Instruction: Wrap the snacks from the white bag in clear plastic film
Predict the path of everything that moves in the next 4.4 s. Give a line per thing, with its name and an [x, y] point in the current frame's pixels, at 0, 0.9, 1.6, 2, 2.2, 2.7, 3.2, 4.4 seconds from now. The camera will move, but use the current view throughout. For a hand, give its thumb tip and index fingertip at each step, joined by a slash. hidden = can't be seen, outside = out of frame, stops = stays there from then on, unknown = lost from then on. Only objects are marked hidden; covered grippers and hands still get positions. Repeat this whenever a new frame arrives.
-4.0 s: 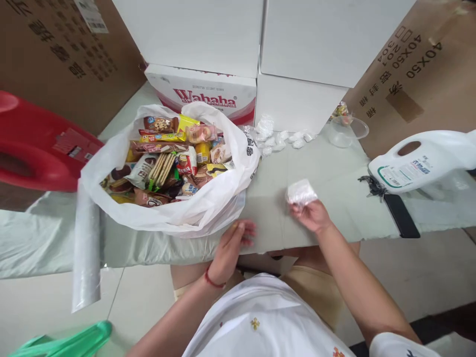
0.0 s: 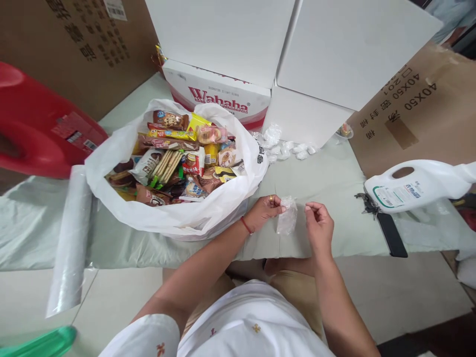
clear plastic film sheet: [287, 216] [290, 226] [296, 219] [293, 228] [294, 226] [289, 219] [296, 220] [285, 203]
left hand: [289, 209]/[278, 208] [289, 216]/[284, 212] [285, 206]/[279, 206] [283, 206]/[291, 202] [283, 210]/[287, 204] [287, 206]/[280, 208] [290, 219]/[286, 212] [282, 198]/[273, 203]
right hand: [307, 206]/[304, 205] [293, 206]/[293, 206] [303, 204]/[304, 204] [290, 206]/[290, 207] [290, 205]/[291, 207] [298, 202]/[300, 205] [312, 197]/[314, 202] [279, 218]/[282, 211]

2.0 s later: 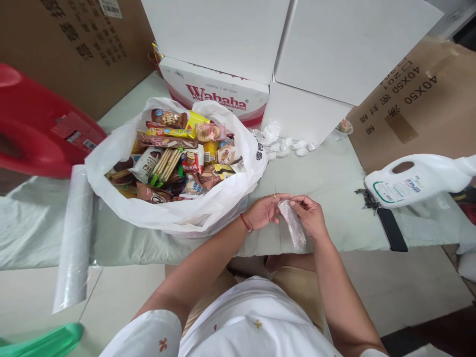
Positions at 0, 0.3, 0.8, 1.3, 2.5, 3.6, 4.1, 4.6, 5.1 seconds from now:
clear plastic film sheet: [293, 224] [294, 222] [289, 215] [295, 216] [284, 199] [309, 221] [299, 224] [296, 206] [308, 197]
left hand: [283, 202]/[290, 198] [282, 206]/[287, 200] [287, 202]/[279, 205] [289, 214]/[286, 208] [281, 194]/[273, 199] [276, 228]/[263, 234] [301, 203]/[293, 201] [287, 181]/[283, 187] [308, 209]/[308, 209]
right hand: [290, 202]/[290, 203] [290, 201]/[291, 203] [297, 198]/[299, 201] [311, 193]/[313, 198] [279, 214]/[281, 207] [340, 197]/[341, 198] [315, 185]/[311, 188] [309, 197]/[307, 200] [315, 183]/[316, 189]

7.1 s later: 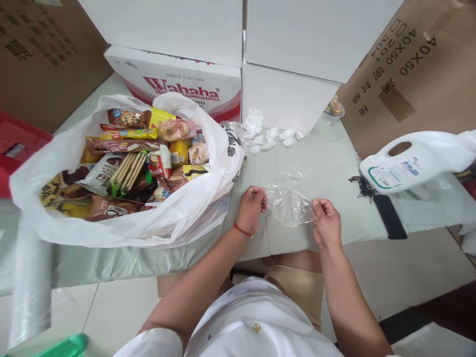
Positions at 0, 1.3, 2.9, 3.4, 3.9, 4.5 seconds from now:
clear plastic film sheet: [289, 201] [302, 177] [322, 161] [332, 149] [299, 181] [301, 183]
left hand: [265, 188]/[262, 195] [262, 167]/[262, 173] [276, 139]/[270, 147] [270, 181]/[273, 182] [258, 213]/[256, 217] [275, 187]/[269, 172]
right hand: [313, 200]/[314, 203] [307, 173]/[307, 178] [328, 141]/[328, 146] [333, 185]/[334, 183] [320, 206]/[315, 205] [341, 213]/[334, 212]

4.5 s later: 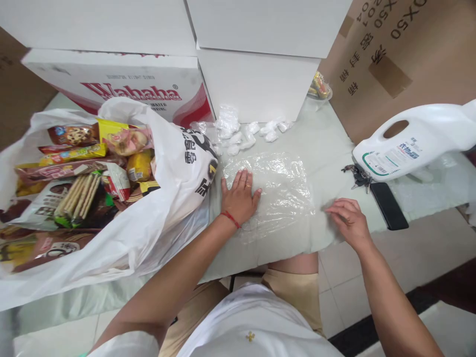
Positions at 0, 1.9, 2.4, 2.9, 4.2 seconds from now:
clear plastic film sheet: [274, 191] [176, 233] [176, 233] [176, 233] [271, 207]
green-edged cracker packs: [78, 198] [78, 198] [74, 209] hidden [274, 187]
right hand: [334, 211]/[326, 211] [244, 126]/[244, 130] [60, 203]/[68, 205] unknown

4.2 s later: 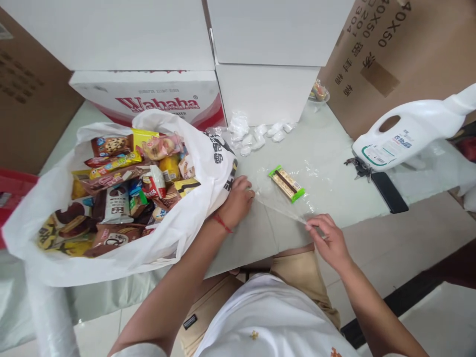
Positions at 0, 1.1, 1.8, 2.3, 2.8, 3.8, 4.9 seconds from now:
clear plastic film sheet: [292, 193] [304, 155] [275, 159] [285, 171] [286, 177] [298, 179] [287, 177]
green-edged cracker packs: [286, 184] [286, 184] [279, 177] [279, 180] [281, 184] [281, 185] [277, 183]
left hand: [253, 196]/[257, 198] [274, 162]/[278, 156] [281, 178]/[288, 180] [264, 167]/[273, 161] [253, 172]/[255, 168] [272, 181]/[268, 182] [283, 193]/[288, 183]
right hand: [309, 226]/[305, 226] [316, 154]/[314, 151] [290, 176]/[286, 179] [291, 184]/[288, 189] [298, 194]/[297, 195] [282, 197]/[269, 189] [291, 178]/[290, 182]

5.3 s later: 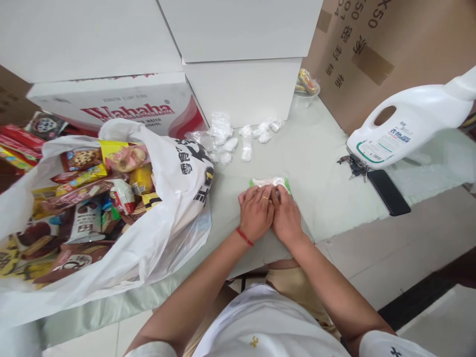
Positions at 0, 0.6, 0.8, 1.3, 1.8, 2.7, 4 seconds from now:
clear plastic film sheet: [269, 183] [274, 173] [287, 185] [265, 197] [254, 209] [265, 202] [317, 135]
green-edged cracker packs: [269, 185] [274, 173] [287, 185] [265, 197] [254, 209] [265, 202] [317, 135]
left hand: [266, 202]/[272, 185] [267, 181]/[271, 172] [280, 190]/[285, 183] [265, 196]/[267, 192] [249, 198]/[251, 188] [271, 211]/[269, 202] [215, 256]/[218, 250]
right hand: [270, 205]/[268, 186] [304, 189]/[299, 183] [287, 193]/[283, 182] [265, 210]/[267, 198] [268, 218]/[263, 207] [276, 209]/[274, 198] [325, 126]/[328, 129]

